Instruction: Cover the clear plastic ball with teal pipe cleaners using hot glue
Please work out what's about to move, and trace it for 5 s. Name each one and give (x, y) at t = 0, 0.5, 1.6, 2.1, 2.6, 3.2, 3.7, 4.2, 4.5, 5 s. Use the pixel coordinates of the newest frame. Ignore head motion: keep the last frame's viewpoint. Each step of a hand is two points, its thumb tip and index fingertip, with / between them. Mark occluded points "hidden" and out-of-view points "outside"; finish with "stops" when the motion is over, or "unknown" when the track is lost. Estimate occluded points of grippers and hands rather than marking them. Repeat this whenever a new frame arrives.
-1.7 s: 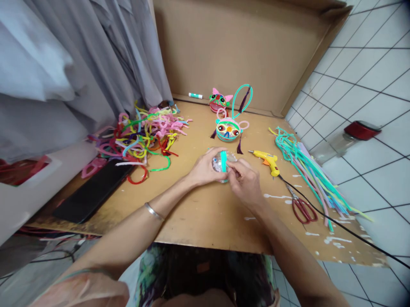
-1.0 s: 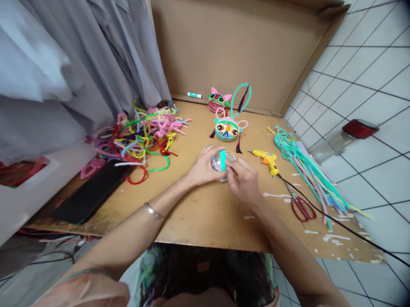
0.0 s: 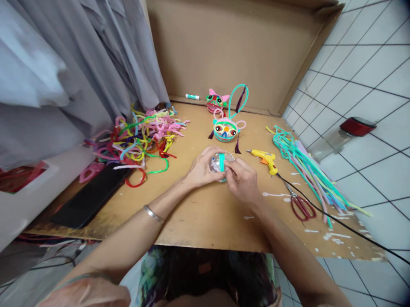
yellow hot glue gun: (265, 159) (265, 159) (265, 159) (265, 159) (265, 159) (265, 159) (265, 159) (269, 158) (259, 143) (243, 146)
left hand: (225, 173)/(225, 155) (226, 173)/(226, 155) (225, 180)/(228, 156) (225, 173)/(221, 152) (226, 175)/(225, 154) (226, 181)/(229, 158) (222, 167)/(216, 149) (219, 161)/(212, 146) (220, 163)/(214, 148) (222, 164)/(216, 148)
right hand: (229, 169)/(221, 168) (229, 168)/(222, 169) (230, 169)/(224, 167) (237, 163)/(232, 158) (230, 164)/(226, 159) (229, 165)/(224, 167) (258, 154)/(266, 151) (264, 160)/(273, 159) (257, 152)/(265, 146) (247, 155)/(254, 148)

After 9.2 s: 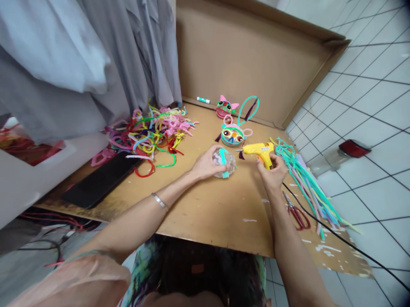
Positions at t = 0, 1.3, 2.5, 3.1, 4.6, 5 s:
clear plastic ball with teal strips: (224, 163) (225, 164) (228, 170) (230, 171) stops
yellow hot glue gun: (261, 151) (267, 152) (271, 167) stops
left hand: (228, 168)/(223, 151) (229, 170)/(225, 151) (233, 179)/(232, 159) (234, 180)/(233, 158) (237, 185)/(238, 161) (234, 187)/(238, 162)
right hand: (258, 160)/(265, 157) (263, 159)/(267, 159) (239, 168)/(233, 165) (243, 168)/(238, 170) (240, 168)/(233, 168) (240, 167)/(234, 167)

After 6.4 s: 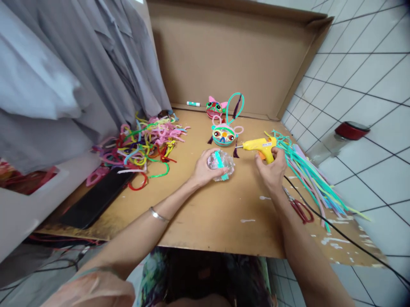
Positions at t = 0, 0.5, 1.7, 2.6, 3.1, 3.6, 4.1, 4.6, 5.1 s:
clear plastic ball with teal strips: (221, 165) (219, 166) (219, 167) (220, 168) (220, 168) (220, 169) (220, 168) (207, 156) (216, 163)
yellow hot glue gun: (263, 147) (234, 151) (238, 152) (241, 152) (241, 153) (246, 152) (257, 148) (265, 162) (263, 164)
short teal pipe cleaner: hidden hidden hidden hidden hidden hidden hidden (224, 163) (236, 157)
left hand: (227, 169)/(220, 151) (226, 173)/(220, 153) (226, 175)/(222, 154) (225, 176)/(222, 155) (226, 177)/(223, 155) (226, 177)/(223, 155) (225, 177)/(222, 155) (212, 157)/(203, 142) (222, 168)/(216, 149)
right hand: (258, 156)/(269, 149) (246, 160)/(255, 154) (248, 161)/(254, 155) (251, 162)/(256, 156) (251, 162)/(256, 156) (252, 162)/(258, 156) (257, 157)/(266, 151) (262, 163)/(272, 164) (226, 164)/(226, 164)

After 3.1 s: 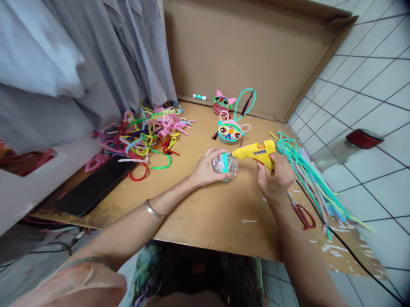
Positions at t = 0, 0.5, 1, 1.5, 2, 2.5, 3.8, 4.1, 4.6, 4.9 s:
clear plastic ball with teal strips: (225, 166) (225, 166) (225, 166) (212, 153) (221, 160) (225, 166) stops
yellow hot glue gun: (259, 152) (262, 151) (270, 148) (272, 163) stops
short teal pipe cleaner: hidden hidden hidden (229, 161) (242, 156) (259, 151) (238, 184) (239, 184) stops
left hand: (230, 176)/(229, 153) (230, 176)/(229, 153) (230, 176)/(228, 153) (218, 154)/(208, 138) (227, 166)/(222, 146) (230, 174)/(228, 153) (231, 178)/(231, 157) stops
right hand: (258, 162)/(265, 156) (260, 162)/(267, 157) (264, 158)/(273, 152) (266, 165)/(277, 166) (230, 163)/(229, 162) (250, 158)/(250, 158) (234, 171)/(227, 168) stops

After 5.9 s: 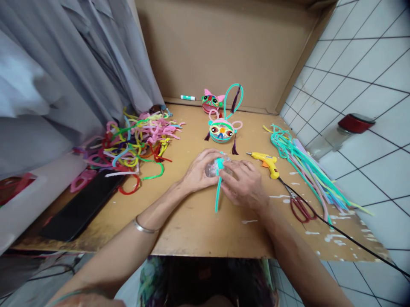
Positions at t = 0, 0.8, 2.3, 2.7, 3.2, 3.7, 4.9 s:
short teal pipe cleaner: (219, 186) (235, 188) (236, 187) (237, 186) (239, 186) (239, 184) (235, 172)
left hand: (224, 177)/(225, 158) (226, 180)/(225, 158) (226, 193)/(227, 160) (225, 187)/(226, 159) (226, 189)/(228, 160) stops
right hand: (221, 183)/(219, 174) (228, 175)/(222, 173) (229, 174)/(221, 172) (230, 174)/(221, 171) (230, 174)/(222, 172) (228, 173)/(222, 169) (235, 167)/(233, 159)

